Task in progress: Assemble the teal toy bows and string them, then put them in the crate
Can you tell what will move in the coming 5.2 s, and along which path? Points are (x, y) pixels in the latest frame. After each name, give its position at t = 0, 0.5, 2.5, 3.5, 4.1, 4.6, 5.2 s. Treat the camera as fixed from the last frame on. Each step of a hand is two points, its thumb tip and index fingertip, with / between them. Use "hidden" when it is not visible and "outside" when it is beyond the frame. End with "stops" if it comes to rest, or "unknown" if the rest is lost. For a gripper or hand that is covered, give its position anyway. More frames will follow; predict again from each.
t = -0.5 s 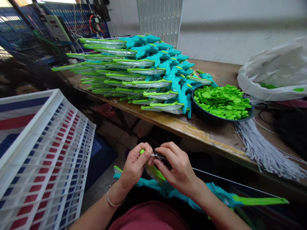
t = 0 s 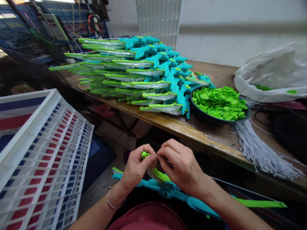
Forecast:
teal and green toy bow: (197, 203) (206, 209) (149, 37) (144, 39) hidden hidden hidden
teal and green toy bow: (147, 185) (147, 185) hidden (157, 191) (154, 192) (166, 183) (164, 187)
small green plastic cap: hidden hidden hidden hidden (256, 118) (176, 187) (167, 190)
white bowstring: (221, 181) (163, 160) hidden hidden hidden hidden hidden
left hand: (155, 155)/(154, 159) (156, 155)/(154, 163) (105, 42)/(94, 32) (160, 197)/(156, 199) (156, 203)/(159, 204) (170, 193)/(170, 194) (169, 197)/(169, 208)
right hand: (160, 155)/(159, 159) (169, 162)/(172, 169) unknown

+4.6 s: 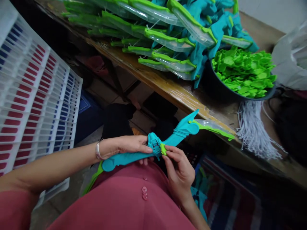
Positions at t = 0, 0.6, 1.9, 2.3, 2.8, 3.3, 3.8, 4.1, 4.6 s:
teal and green toy bow: (154, 144) (152, 148) (150, 153) (150, 156) (151, 156) (150, 159) (150, 156) (151, 154) (144, 150)
small green plastic cap: (163, 149) (154, 151) (151, 157) (152, 161) (152, 161) (151, 163) (150, 158) (152, 156) (145, 154)
left hand: (156, 153)/(156, 154) (154, 156)/(152, 164) (153, 162)/(146, 162) (151, 165)/(144, 165) (152, 165)/(146, 165) (152, 168)/(146, 168) (153, 162)/(145, 167) (155, 160)/(150, 164) (138, 154)/(147, 146)
right hand: (166, 156)/(164, 154) (159, 164)/(151, 158) (156, 162)/(152, 156) (151, 166)/(149, 146) (152, 166)/(150, 148) (154, 165)/(151, 159) (152, 162)/(151, 155) (152, 161)/(152, 151) (253, 106)/(247, 104)

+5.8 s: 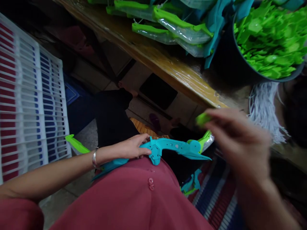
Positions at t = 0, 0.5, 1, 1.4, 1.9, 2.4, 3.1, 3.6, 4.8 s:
teal and green toy bow: (154, 150) (161, 147) (163, 146) (160, 150) (157, 146) (157, 152) (157, 145) (155, 150) (151, 158)
small green plastic cap: hidden (163, 152) (164, 151) (160, 157) (158, 148) (157, 148) (156, 147) (154, 150) (150, 159)
left hand: (152, 152)/(152, 143) (159, 151)/(158, 141) (162, 152)/(159, 142) (158, 155)/(158, 148) (160, 147)/(154, 145) (162, 148)/(153, 156) (157, 150)/(152, 142) (148, 155)/(152, 150) (143, 171)/(147, 163)

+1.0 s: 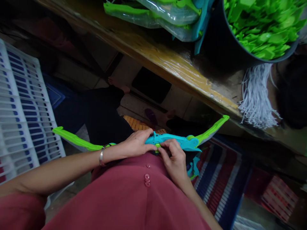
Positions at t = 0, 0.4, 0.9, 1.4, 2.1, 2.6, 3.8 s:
teal and green toy bow: (156, 142) (155, 146) (151, 142) (151, 149) (151, 141) (148, 147) (145, 156)
small green plastic cap: (158, 148) (155, 153) (152, 144) (152, 144) (150, 144) (147, 148) (144, 157)
left hand: (157, 148)/(153, 138) (153, 152)/(153, 144) (154, 144)/(149, 142) (156, 144)/(147, 153) (150, 147)/(146, 139) (140, 154)/(145, 147) (137, 170)/(141, 161)
right hand: (161, 147)/(159, 146) (157, 151)/(157, 143) (153, 148)/(151, 138) (154, 152)/(149, 148) (248, 87)/(243, 83) (246, 83)/(242, 85) (173, 118)/(172, 116)

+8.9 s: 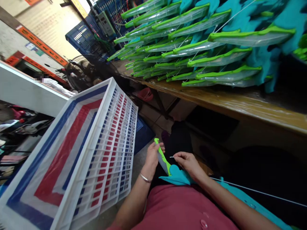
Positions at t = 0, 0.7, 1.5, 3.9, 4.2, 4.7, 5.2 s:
teal and green toy bow: (218, 185) (158, 160) (157, 162) hidden (244, 206) (238, 198) (235, 198)
white bowstring: (245, 188) (231, 195) (225, 194) (303, 196) outside outside outside
left hand: (163, 140)/(160, 142) (146, 145)/(158, 159) (149, 147)/(154, 162) unknown
right hand: (173, 157)/(174, 158) (165, 153)/(159, 156) (162, 157)/(157, 157) (299, 202)/(286, 192) (253, 181)/(245, 175) (218, 170)/(211, 164) (205, 171)/(199, 172)

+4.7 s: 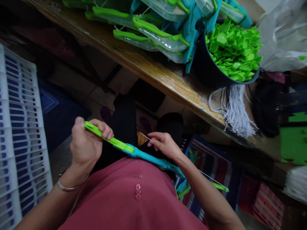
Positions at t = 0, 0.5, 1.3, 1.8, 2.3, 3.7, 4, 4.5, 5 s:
teal and green toy bow: (161, 164) (159, 166) (154, 170) (102, 162) (101, 160) (114, 163) (141, 169) (139, 165) (161, 166)
white bowstring: (204, 174) (202, 174) (123, 137) (71, 165) (74, 161) (164, 154) (119, 138) (119, 140) (173, 159)
left hand: (82, 114)/(101, 131) (79, 117)/(101, 134) (70, 128)/(94, 146) (60, 153)/(92, 164) (62, 148)/(92, 163) unknown
right hand: (150, 140)/(145, 136) (141, 143)/(136, 146) (130, 135)/(124, 136) (89, 158)/(74, 161) (90, 155)/(76, 160) (87, 129)/(93, 134) (98, 116)/(97, 127) (111, 109)/(112, 118) (104, 133)/(102, 138)

